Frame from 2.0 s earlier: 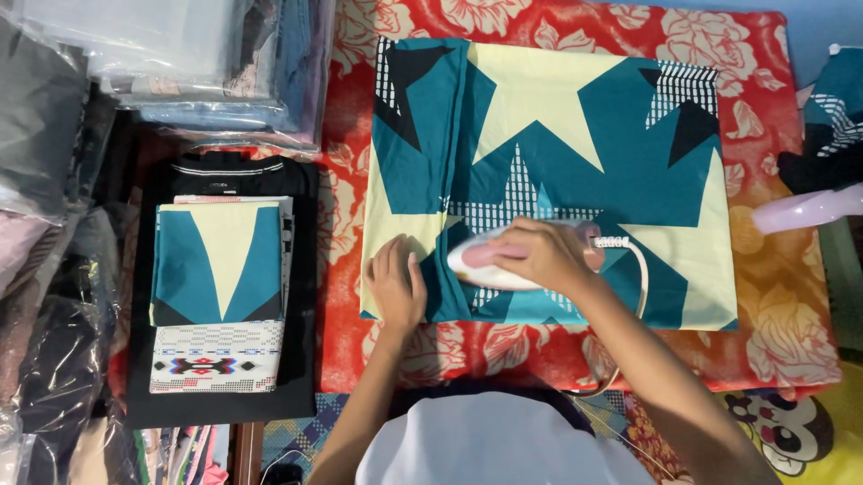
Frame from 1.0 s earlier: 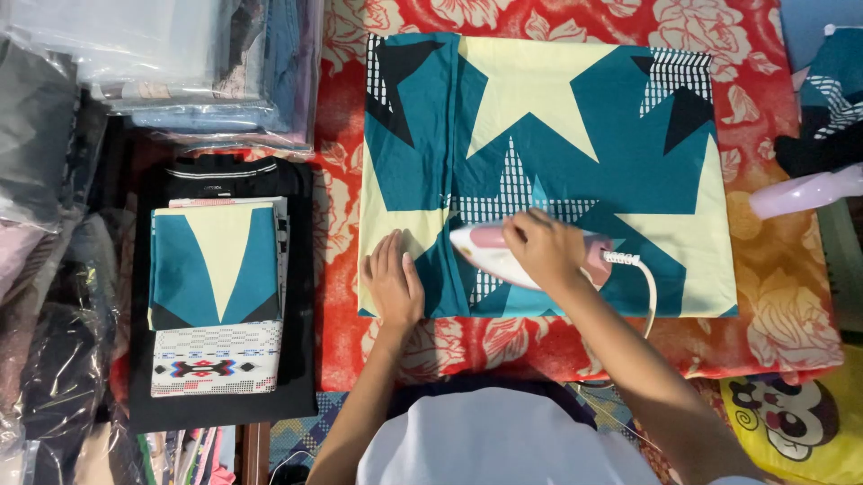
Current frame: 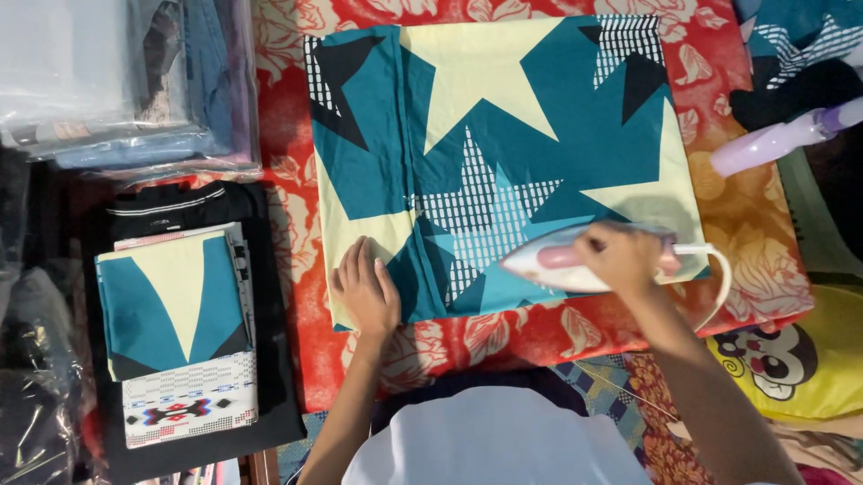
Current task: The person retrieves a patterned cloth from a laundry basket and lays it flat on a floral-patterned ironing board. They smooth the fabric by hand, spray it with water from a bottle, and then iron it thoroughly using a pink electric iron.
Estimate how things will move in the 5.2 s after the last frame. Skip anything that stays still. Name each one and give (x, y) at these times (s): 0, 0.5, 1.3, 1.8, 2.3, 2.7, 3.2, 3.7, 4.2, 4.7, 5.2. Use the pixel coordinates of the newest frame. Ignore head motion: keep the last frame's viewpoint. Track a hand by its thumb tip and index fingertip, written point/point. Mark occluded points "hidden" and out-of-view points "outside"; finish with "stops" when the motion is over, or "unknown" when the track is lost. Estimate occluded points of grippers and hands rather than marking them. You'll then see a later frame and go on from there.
pink and white electric iron: (588, 259) (579, 262) (497, 244) (488, 239) (478, 213) (475, 182) (461, 184) (480, 244) (491, 259) (489, 256) (625, 245)
right hand: (579, 230)/(591, 244) (577, 228)/(585, 248) (474, 222)/(486, 235) (459, 217)/(471, 233) (454, 174)/(464, 193) (453, 146)/(464, 162) (438, 151)/(451, 164) (446, 226)/(464, 236) (460, 241)/(475, 255) (459, 228)/(473, 244) (623, 205)/(630, 215)

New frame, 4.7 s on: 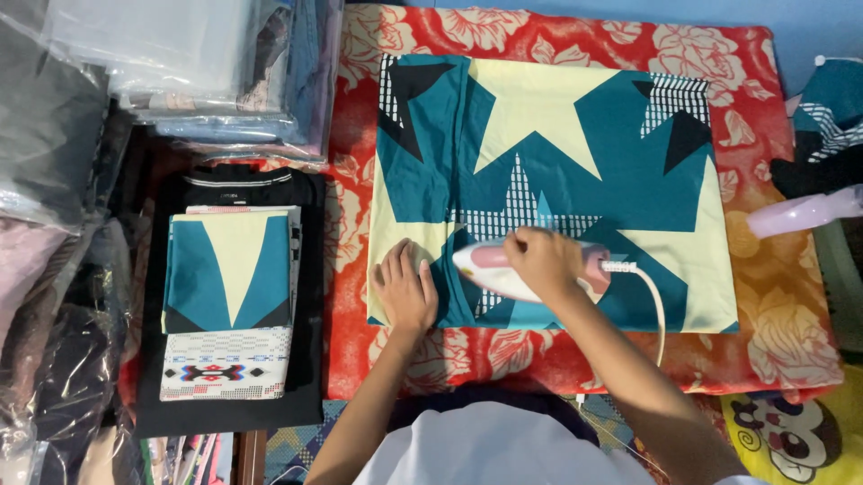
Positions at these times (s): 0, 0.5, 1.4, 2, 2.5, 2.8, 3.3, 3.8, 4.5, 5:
pink and white electric iron: (530, 269) (660, 281) (577, 295) (578, 286) (473, 158) (474, 242) (472, 182) (491, 208) (531, 261) (566, 264)
left hand: (425, 262)/(411, 245) (423, 261)/(411, 241) (424, 260)/(410, 243) (416, 236)/(400, 212) (406, 224)/(391, 205) (403, 223)/(389, 206) (404, 222)/(390, 206) (406, 223)/(391, 207) (410, 226)/(392, 209) (498, 252)/(480, 218)
right hand: (505, 238)/(516, 256) (662, 242)/(669, 252) (560, 264)/(575, 279) (574, 275)/(577, 236) (469, 126)/(481, 107) (467, 226)/(472, 195) (460, 151)/(470, 133) (484, 180)/(483, 162) (527, 239)/(519, 209) (561, 244)/(567, 215)

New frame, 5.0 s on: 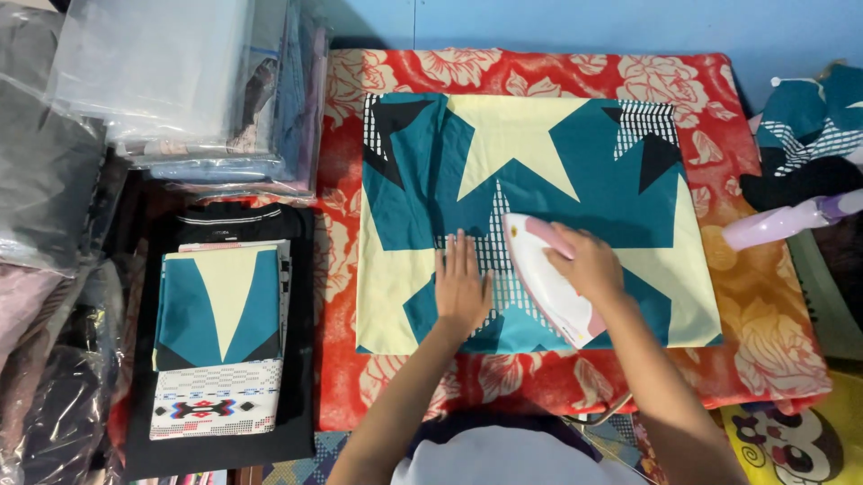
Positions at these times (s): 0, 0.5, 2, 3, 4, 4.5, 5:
pink and white electric iron: (554, 278) (601, 261) (679, 314) (674, 277) (656, 239) (657, 225) (584, 212)
left hand: (488, 270)/(469, 239) (512, 275)/(481, 241) (506, 270)/(476, 236) (522, 285)/(491, 255) (538, 287)/(494, 255) stops
right hand: (547, 258)/(551, 231) (578, 236)/(590, 226) (660, 282)/(673, 275) (675, 244)/(679, 258) (649, 196)/(654, 219) (659, 193)/(664, 208) (571, 181)/(577, 197)

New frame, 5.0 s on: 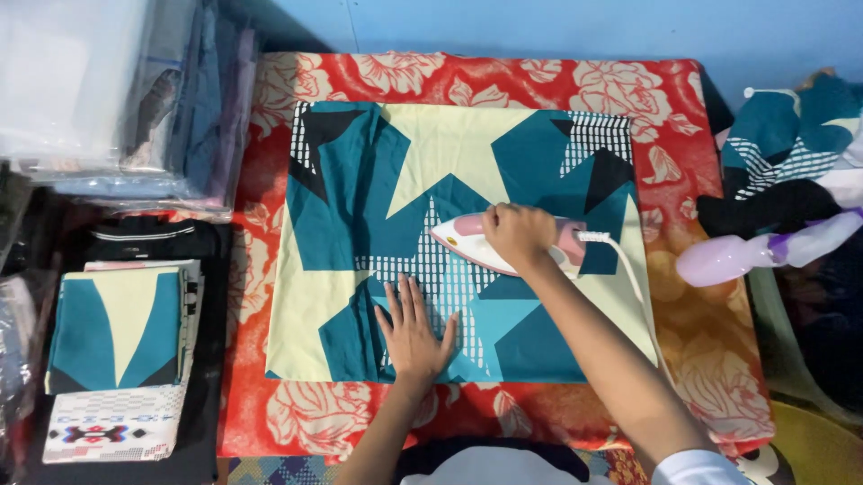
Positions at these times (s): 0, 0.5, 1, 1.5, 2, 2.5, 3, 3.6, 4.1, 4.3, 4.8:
pink and white electric iron: (507, 242) (512, 232) (582, 271) (584, 307) (553, 330) (533, 339) (630, 335) (626, 255) (619, 193) (615, 174) (613, 163)
left hand: (457, 316)/(413, 280) (453, 317)/(407, 283) (452, 319)/(406, 283) (449, 319)/(404, 284) (444, 317)/(403, 285) (440, 316)/(402, 283) (441, 316)/(403, 282) (442, 313)/(402, 281) stops
right hand: (493, 209)/(501, 227) (496, 197)/(508, 212) (582, 239)/(590, 255) (577, 280)/(587, 293) (536, 322)/(550, 330) (521, 313)/(531, 325) (636, 307)/(652, 284) (636, 216)/(655, 205) (630, 156)/(647, 143) (628, 134)/(651, 119) (624, 123)/(638, 109)

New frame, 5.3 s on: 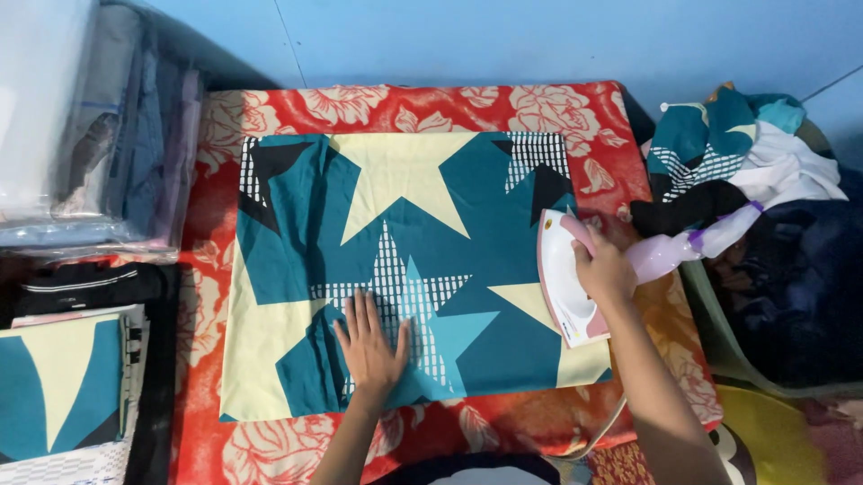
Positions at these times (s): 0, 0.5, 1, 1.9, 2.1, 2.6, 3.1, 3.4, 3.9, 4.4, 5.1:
pink and white electric iron: (573, 278) (541, 205) (528, 153) (524, 223) (513, 182) (503, 179) (488, 225) (463, 217) (411, 220) (373, 223) (407, 224)
right hand: (576, 240)/(588, 226) (543, 169)/(554, 160) (531, 117)/(541, 113) (524, 189)/(532, 178) (512, 147)/(519, 142) (495, 146)/(495, 142) (479, 190)/(500, 202) (452, 184)/(474, 202) (396, 190)/(418, 208) (353, 196)/(375, 213) (392, 196)/(408, 210)

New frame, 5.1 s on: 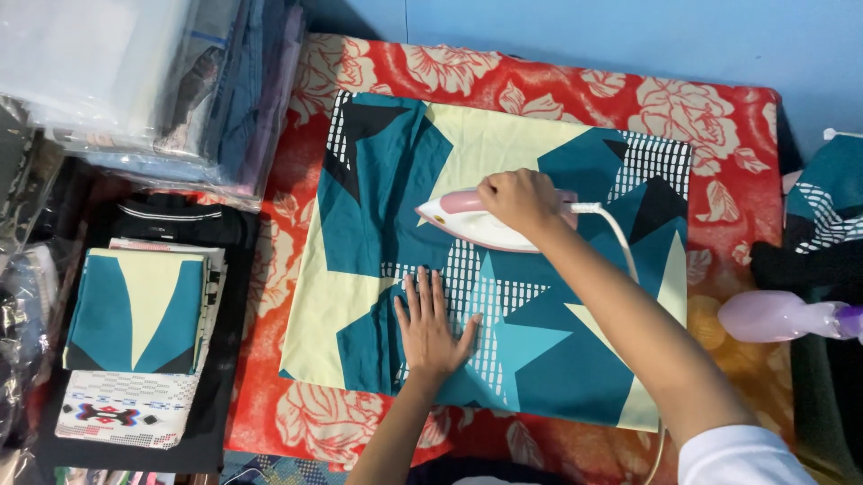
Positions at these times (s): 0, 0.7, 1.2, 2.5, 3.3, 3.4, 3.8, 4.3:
pink and white electric iron: (494, 218) (519, 221) (479, 214) (540, 160) (509, 145) (501, 147) (486, 148) (493, 133)
right hand: (485, 184)/(498, 202) (513, 186)/(523, 203) (469, 180)/(482, 199) (542, 123)/(558, 147) (505, 100)/(520, 128) (493, 99)/(512, 128) (477, 104)/(496, 126) (487, 82)/(497, 110)

